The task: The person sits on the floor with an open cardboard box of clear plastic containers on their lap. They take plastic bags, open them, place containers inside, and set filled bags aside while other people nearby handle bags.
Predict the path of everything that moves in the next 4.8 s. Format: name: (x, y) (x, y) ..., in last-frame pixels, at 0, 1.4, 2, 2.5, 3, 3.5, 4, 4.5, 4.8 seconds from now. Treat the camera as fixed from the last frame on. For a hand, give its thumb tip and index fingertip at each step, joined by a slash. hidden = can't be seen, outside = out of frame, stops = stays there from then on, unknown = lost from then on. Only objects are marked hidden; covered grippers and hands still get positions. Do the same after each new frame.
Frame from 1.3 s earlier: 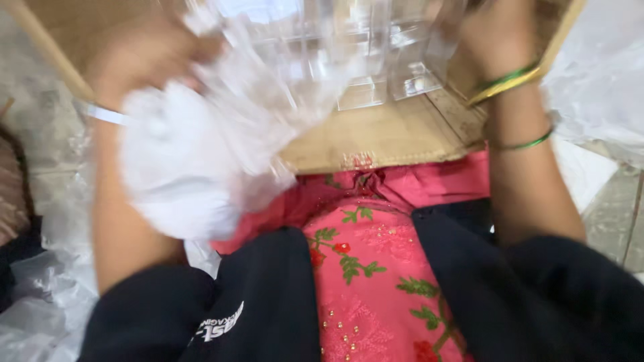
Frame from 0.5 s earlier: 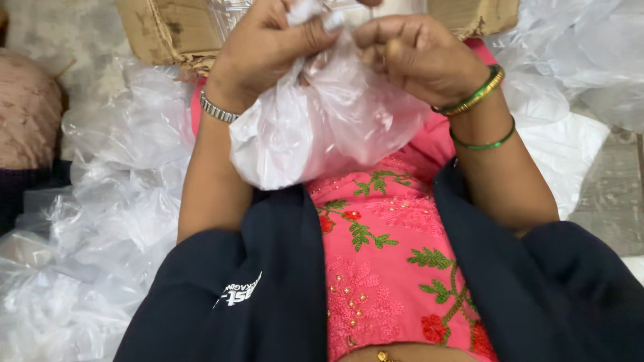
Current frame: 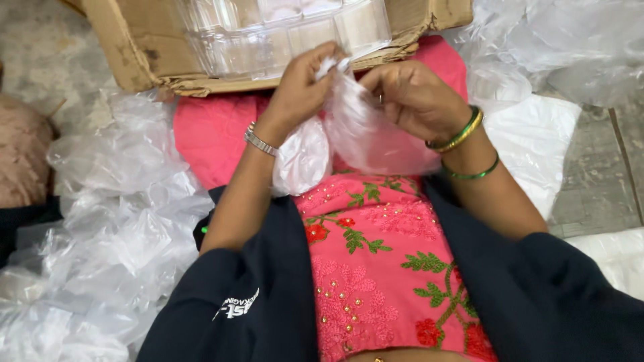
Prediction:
bunch of clear plastic bags: (304, 151) (334, 121) (318, 128) (315, 142) (318, 153) (317, 170) (347, 116) (328, 125) (336, 118)
clear plastic bag: (374, 131) (328, 140) (363, 74) (342, 93) (395, 142) (401, 169) (534, 78) hidden hidden
clear plastic container: hidden hidden hidden (341, 49) (386, 80) (408, 170) hidden hidden hidden
left hand: (341, 67)/(339, 69) (339, 59)/(332, 50) (322, 41)/(316, 43) (325, 50)/(318, 42) (343, 49)/(346, 59) (355, 77)/(340, 101) (323, 51)/(315, 64) (294, 37)/(312, 33) (317, 66)/(313, 55)
right hand: (392, 80)/(365, 93) (360, 56)/(354, 64) (386, 4)/outside (378, 30)/(362, 12) (423, 59)/(432, 45) (411, 123)/(412, 111) (564, 64)/(606, 57) (332, 103)/(323, 85) (338, 108)/(336, 97)

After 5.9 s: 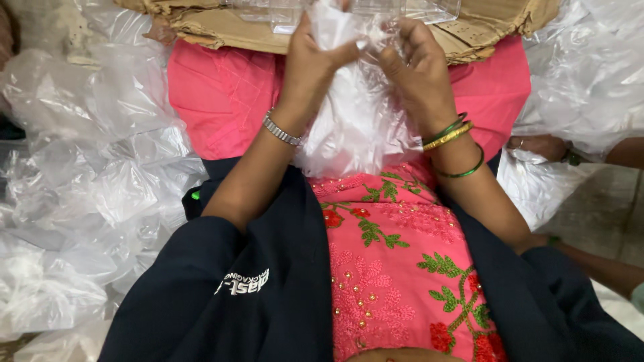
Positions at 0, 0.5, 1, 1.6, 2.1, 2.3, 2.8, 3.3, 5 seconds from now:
bunch of clear plastic bags: (347, 111) (345, 112) (335, 120) (300, 98) (298, 113) (293, 138) (312, 144) (286, 159) (390, 113)
clear plastic bag: (387, 96) (393, 93) (390, 60) (316, 32) (278, 9) (259, 34) (332, 34) (392, 128) hidden
clear plastic container: hidden hidden hidden hidden hidden (344, 45) (344, 55) (382, 120) hidden
left hand: (362, 41)/(345, 7) (361, 46)/(356, 34) (332, 51)/(339, 46) outside/(283, 4) outside (291, 15)/(308, 33) (318, 24)/(333, 48) (339, 30)/(340, 56) (345, 3)/(378, 11)
right hand: (390, 48)/(392, 39) (418, 41)/(425, 37) (444, 16)/(437, 21) outside outside (382, 13)/outside (404, 19)/(403, 20) (414, 62)/(393, 64) (637, 19)/outside

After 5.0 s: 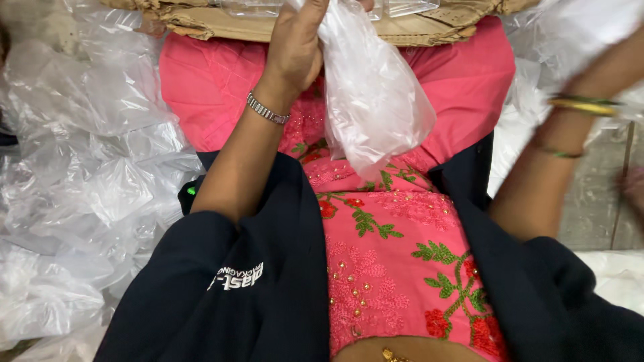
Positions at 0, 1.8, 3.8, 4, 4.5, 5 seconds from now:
bunch of clear plastic bags: (372, 90) (320, 86) (377, 97) (377, 102) (351, 99) (355, 133)
clear plastic bag: hidden hidden hidden hidden (379, 64) (382, 100)
left hand: outside outside outside outside (341, 11)/outside (361, 42)/(356, 43)
right hand: outside outside outside (404, 43)/(405, 43) (403, 34)/(397, 11) (415, 37)/(410, 64)

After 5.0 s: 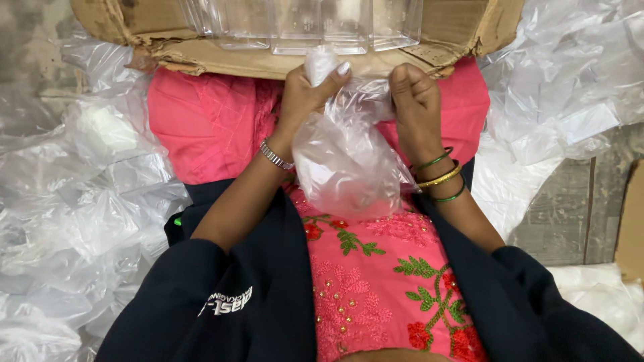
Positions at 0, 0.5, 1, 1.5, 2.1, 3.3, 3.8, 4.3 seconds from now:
bunch of clear plastic bags: (342, 156) (325, 110) (356, 96) (320, 72) (299, 131) (278, 127) (283, 125) (302, 128)
clear plastic bag: (367, 126) (383, 85) outside outside (399, 124) hidden hidden hidden
clear plastic container: hidden hidden hidden (382, 29) (399, 130) hidden hidden hidden
left hand: (346, 72)/(341, 72) outside/(344, 18) (366, 32)/(369, 5) (342, 42)/(345, 28) (357, 66)/(356, 70) (303, 50)/(299, 45) (315, 43)/(307, 26) (324, 37)/(323, 25)
right hand: (396, 70)/(392, 93) outside outside (436, 15)/outside (377, 113)/(362, 87) unknown

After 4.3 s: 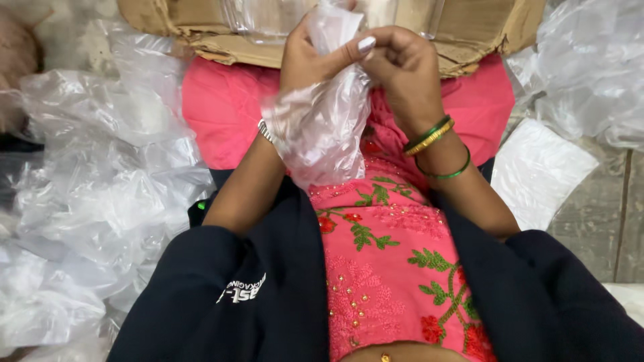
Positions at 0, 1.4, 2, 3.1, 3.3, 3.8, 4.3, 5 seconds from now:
bunch of clear plastic bags: (324, 121) (315, 116) (327, 106) (336, 158) (334, 146) (344, 135) (368, 117) (335, 141)
clear plastic bag: hidden (371, 25) (357, 13) (447, 157) (528, 114) (547, 80) hidden hidden
clear plastic container: hidden hidden (356, 39) (448, 165) (528, 121) hidden hidden hidden
left hand: (352, 31)/(351, 21) outside/(324, 6) (334, 19)/(329, 5) (382, 82)/(370, 83) (361, 72)/(357, 51) (351, 40)/(359, 34) (331, 21)/(370, 11) (334, 71)/(324, 65)
right hand: (368, 51)/(366, 42) outside outside (479, 128)/(461, 107) (550, 118)/(548, 115) (568, 57)/(591, 74) (389, 54)/(384, 51) (382, 65)/(385, 58)

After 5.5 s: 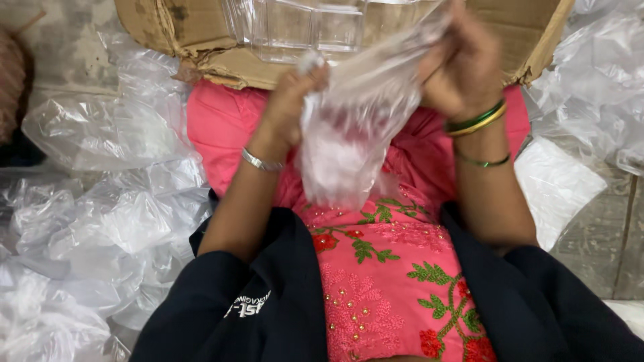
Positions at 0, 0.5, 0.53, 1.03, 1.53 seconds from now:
bunch of clear plastic bags: (340, 156) (323, 110) (323, 111) (349, 137) (368, 167)
clear plastic bag: (377, 85) (327, 44) (327, 45) (392, 81) (456, 196)
clear plastic container: hidden (337, 43) (337, 43) (398, 66) (456, 189)
left hand: (321, 62)/(331, 65) (309, 11)/outside (310, 10)/outside (365, 39)/(361, 55) (431, 112)/(423, 113)

